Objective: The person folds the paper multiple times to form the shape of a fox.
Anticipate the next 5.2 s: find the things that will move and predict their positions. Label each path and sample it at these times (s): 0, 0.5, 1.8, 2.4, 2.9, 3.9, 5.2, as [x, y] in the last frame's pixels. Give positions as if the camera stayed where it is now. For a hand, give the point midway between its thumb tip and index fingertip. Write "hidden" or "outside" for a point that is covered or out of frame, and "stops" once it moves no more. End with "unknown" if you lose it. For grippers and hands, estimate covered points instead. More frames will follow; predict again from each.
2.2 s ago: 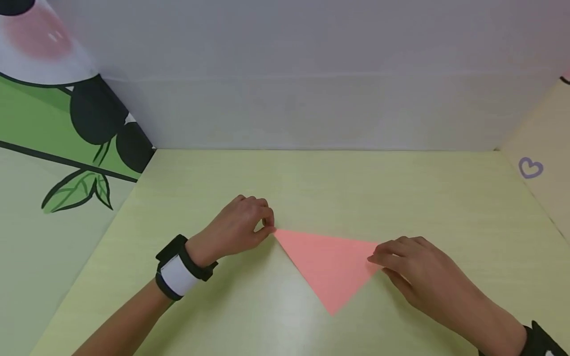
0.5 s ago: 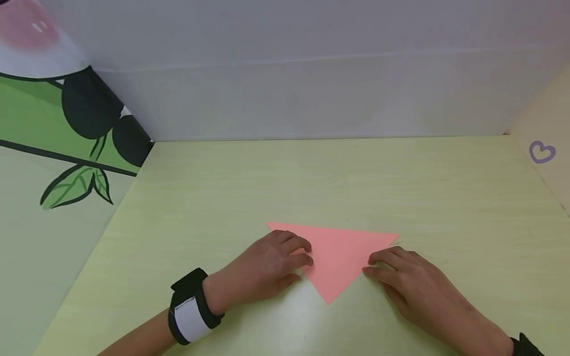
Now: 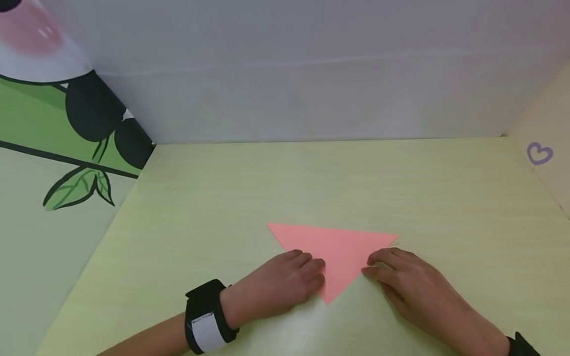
pink origami paper: [332, 256] [332, 257] [331, 255] [332, 253] [332, 250] [332, 243] [331, 243]
left hand: [298, 277] [298, 274] [299, 279] [300, 272] [308, 287] [298, 251] [299, 244]
right hand: [360, 276] [361, 275] [352, 278] [350, 284] [351, 275] [355, 264] [343, 250]

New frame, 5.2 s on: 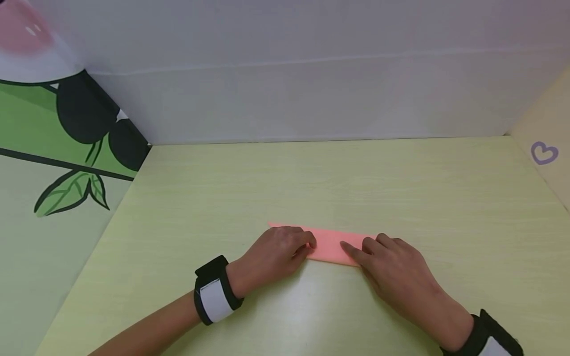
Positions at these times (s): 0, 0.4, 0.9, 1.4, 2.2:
pink origami paper: [333, 247] [333, 247] [333, 247] [340, 232] [339, 233]
left hand: [300, 249] [301, 249] [303, 249] [312, 237] [311, 239]
right hand: [346, 255] [347, 255] [347, 256] [353, 240] [352, 241]

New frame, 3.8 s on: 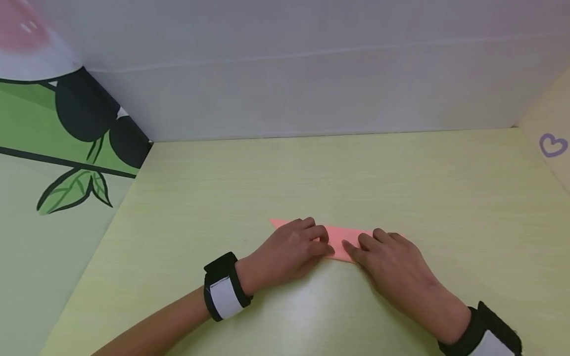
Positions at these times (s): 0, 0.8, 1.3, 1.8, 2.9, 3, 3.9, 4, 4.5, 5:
left hand: [317, 253] [313, 254] [301, 253] [290, 251] [303, 256] [306, 258] [303, 268] [303, 268] [303, 266] [301, 264]
right hand: [350, 253] [351, 253] [351, 254] [351, 254] [349, 254] [349, 253] [344, 254] [343, 254] [344, 252] [334, 266]

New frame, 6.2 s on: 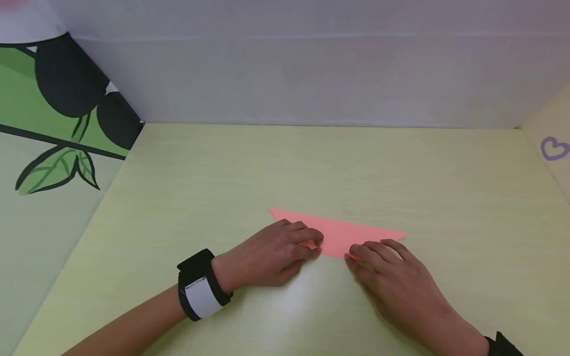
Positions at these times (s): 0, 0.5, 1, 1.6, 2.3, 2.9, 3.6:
left hand: [302, 256] [299, 255] [301, 259] [320, 231] [331, 224] [330, 226] [327, 219]
right hand: [348, 266] [362, 269] [362, 270] [364, 270] [366, 273] [365, 273] [378, 256]

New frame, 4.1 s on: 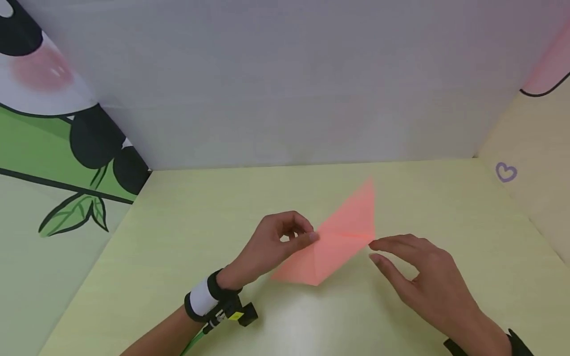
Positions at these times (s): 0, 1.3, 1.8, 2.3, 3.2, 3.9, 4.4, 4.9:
left hand: [306, 238] [313, 255] [313, 255] [313, 255] [311, 251] [310, 247] [310, 243] [309, 241]
right hand: [363, 254] [358, 240] [356, 249] [353, 252] [346, 261] [340, 266] [337, 270] [337, 279]

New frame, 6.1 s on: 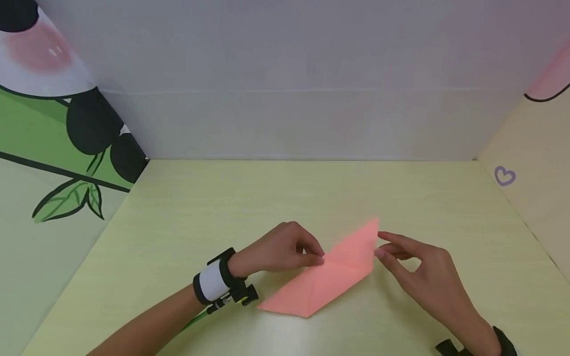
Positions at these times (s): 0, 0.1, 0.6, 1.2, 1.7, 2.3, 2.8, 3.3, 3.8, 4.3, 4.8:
pink origami paper: [331, 277] [331, 276] [324, 273] [328, 272] [331, 271] [329, 270] [326, 270] [323, 272] stops
left hand: [313, 262] [315, 261] [314, 258] [315, 254] [304, 267] stops
right hand: [368, 245] [371, 243] [369, 247] [364, 261] [364, 259] [360, 258] [343, 269] [326, 291] [318, 293] [321, 300] [321, 300]

